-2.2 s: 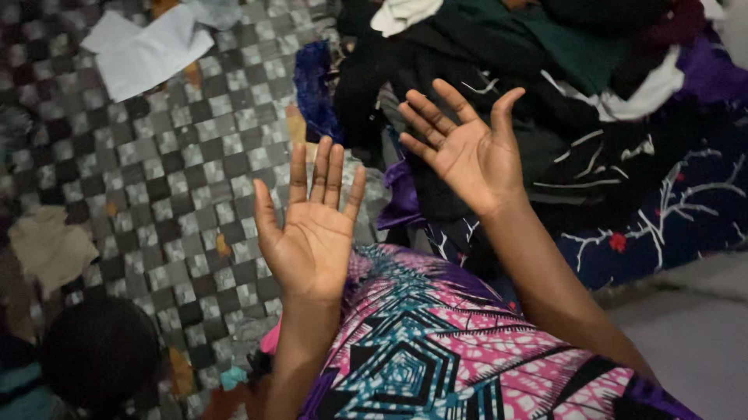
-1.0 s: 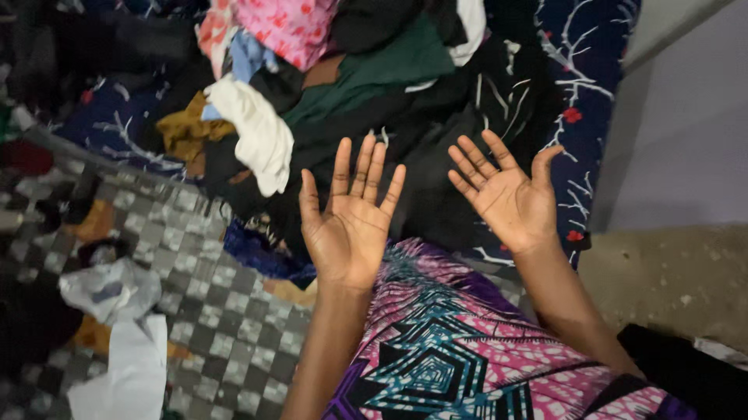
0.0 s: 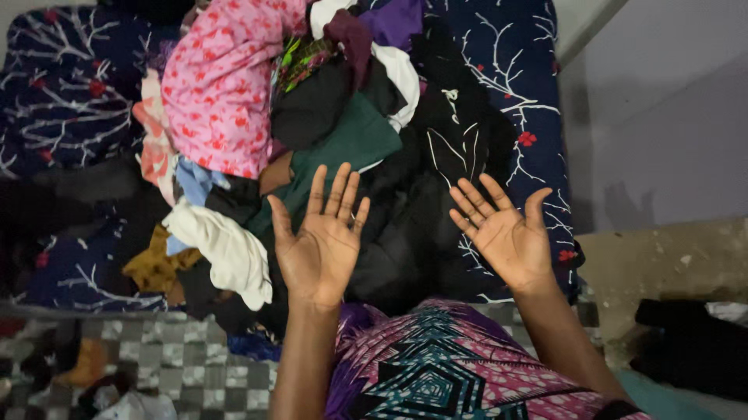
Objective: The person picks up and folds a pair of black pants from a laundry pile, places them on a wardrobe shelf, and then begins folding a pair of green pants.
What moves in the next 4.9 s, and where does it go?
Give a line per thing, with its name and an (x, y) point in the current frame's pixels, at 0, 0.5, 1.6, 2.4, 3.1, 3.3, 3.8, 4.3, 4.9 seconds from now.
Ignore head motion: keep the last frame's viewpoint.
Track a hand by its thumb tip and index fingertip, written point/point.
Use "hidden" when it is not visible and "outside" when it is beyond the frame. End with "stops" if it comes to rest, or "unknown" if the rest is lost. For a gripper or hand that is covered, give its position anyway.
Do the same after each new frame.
black pants: (397, 239) (397, 239) (397, 239) (386, 244) (378, 248) (369, 248) (333, 249) (409, 240) (552, 197)
left hand: (268, 197)/(326, 163) (252, 187)/(301, 167) (295, 210)/(320, 207) (366, 232)/(348, 209) (339, 241)/(341, 236) (342, 241)/(345, 235) (377, 247)/(380, 245) (493, 338)/(484, 336) (420, 182)/(412, 182)
right hand: (550, 188)/(480, 177) (478, 169)/(427, 170) (311, 311)/(262, 257) (403, 288)/(405, 266) (390, 284)/(395, 269) (384, 265)/(386, 261) (409, 225)/(377, 230) (480, 232)/(445, 225) (626, 161)/(585, 146)

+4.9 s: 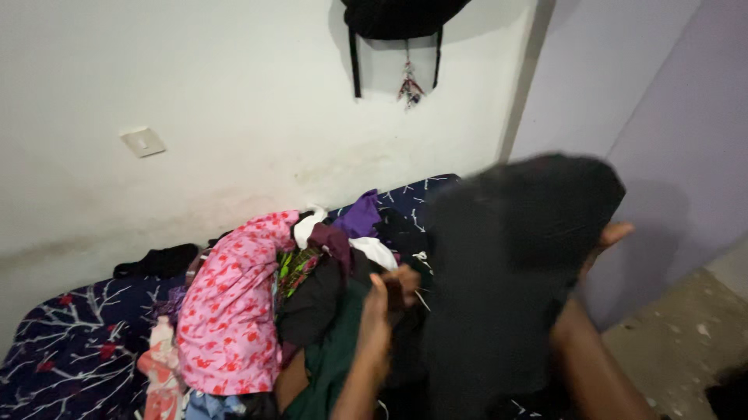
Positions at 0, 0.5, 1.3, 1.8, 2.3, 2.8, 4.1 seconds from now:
black pants: (503, 280) (478, 343) (482, 341) (466, 293) (465, 301) (464, 298) (480, 274)
left hand: (412, 301)/(407, 305) (436, 293)/(447, 304) (398, 269)/(406, 266) (424, 255)/(412, 215) (438, 281)/(432, 228) (443, 299)/(427, 228) (552, 183)/(508, 168)
right hand: (537, 243)/(511, 243) (498, 297)/(486, 292) (516, 350)/(512, 349) (499, 270)/(501, 258) (522, 220)/(534, 211) (548, 204)/(556, 189) (498, 303)/(497, 265)

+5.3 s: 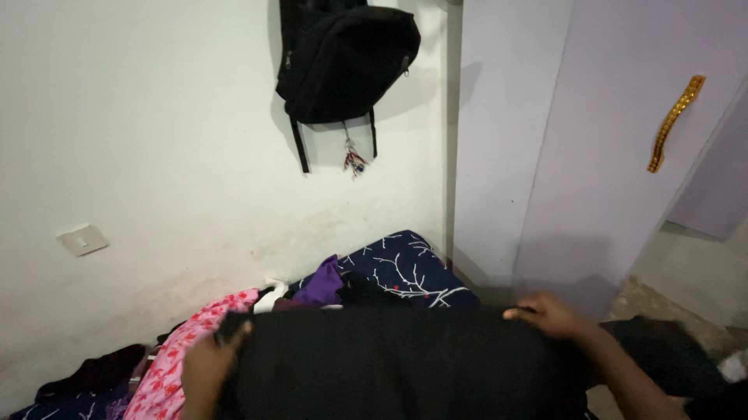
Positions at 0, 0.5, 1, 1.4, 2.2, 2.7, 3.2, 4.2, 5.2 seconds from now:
black pants: (397, 362) (406, 414) outside outside outside outside outside outside outside
left hand: (249, 323)/(223, 339) (284, 381)/(252, 383) outside/(392, 380) outside (402, 416)/outside outside outside (415, 360)/(432, 361) (428, 365)/(432, 352)
right hand: (506, 316)/(522, 325) (431, 397)/(451, 396) outside/(406, 414) (413, 412)/(421, 407) (469, 414)/outside outside (489, 382)/(468, 390) (500, 395)/(517, 387) (471, 354)/(479, 319)

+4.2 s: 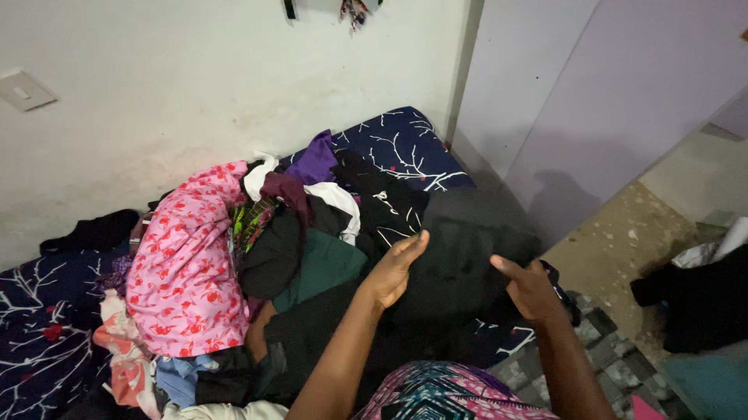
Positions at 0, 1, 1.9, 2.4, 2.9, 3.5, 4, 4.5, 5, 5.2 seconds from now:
black pants: (427, 297) (428, 298) (439, 289) (422, 316) (432, 298) (370, 327) (365, 330) (363, 321) stops
left hand: (424, 234)/(438, 236) (445, 238)/(448, 226) (452, 241)/(425, 185) (472, 252)/(459, 196) (303, 306)/(299, 293) (316, 379)/(303, 362) (318, 379)/(301, 377) (313, 351)/(303, 350) (306, 347)/(307, 352) (304, 349)/(298, 354)
right hand: (495, 268)/(511, 262) (491, 229)/(501, 196) (502, 210)/(526, 161) (486, 243)/(491, 224) (619, 168)/(641, 166) (412, 290)/(413, 275) (396, 302)/(395, 287) (389, 301)/(391, 289) stops

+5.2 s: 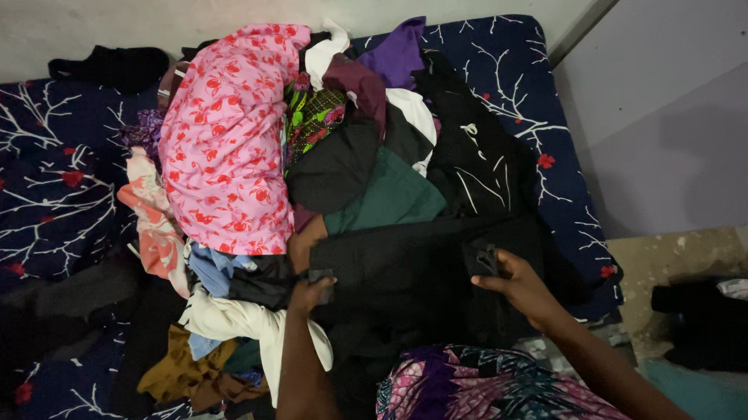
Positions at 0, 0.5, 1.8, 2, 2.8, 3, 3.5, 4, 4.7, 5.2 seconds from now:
black pants: (409, 278) (413, 288) (515, 311) (510, 306) (521, 298) (521, 299) (550, 285) (491, 236) (433, 255) (446, 284)
left hand: (333, 279)/(321, 277) (352, 286)/(360, 294) (521, 297)/(485, 259) (516, 291)/(496, 262) (490, 299)/(497, 270) (498, 304)/(508, 271) (478, 292)/(513, 269) (394, 297)/(419, 277) (407, 309)/(399, 288) (401, 308)/(427, 283)
right hand: (474, 281)/(473, 262) (470, 280)/(472, 269) (516, 297)/(503, 281) (510, 290)/(502, 279) (513, 333)/(527, 271) (516, 332)/(533, 268) (583, 223)/(587, 192) (531, 301)/(515, 275) (460, 343)/(443, 328) (485, 379)/(471, 358)

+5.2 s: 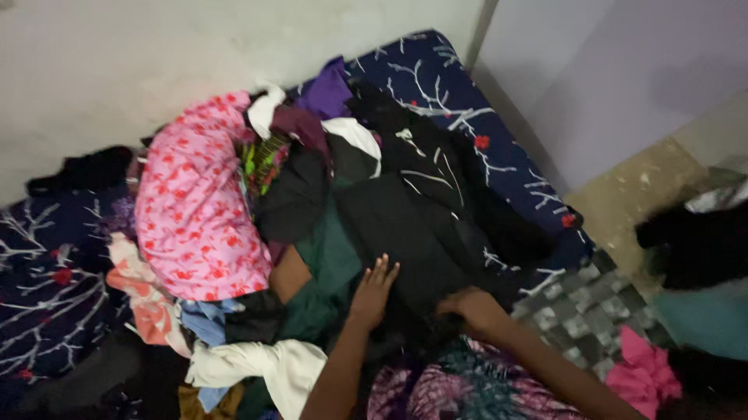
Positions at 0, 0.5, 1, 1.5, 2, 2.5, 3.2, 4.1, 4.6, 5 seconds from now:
black pants: (409, 257) (413, 256) (408, 250) (424, 253) (439, 264) (448, 261) (482, 277) (747, 369) outside outside
left hand: (380, 293)/(396, 263) (420, 308)/(419, 288) (419, 290)/(413, 283) (408, 270)/(405, 270) (406, 275)/(430, 284) (417, 252)/(425, 269) (447, 230)/(464, 231) (680, 322)/(721, 344) (723, 261)/(746, 287) outside
right hand: (458, 328)/(442, 313) (452, 281)/(433, 268) (437, 269)/(429, 233) (448, 280)/(471, 270) (460, 282)/(443, 281) (469, 284)/(458, 275) (493, 334)/(502, 280) outside outside outside

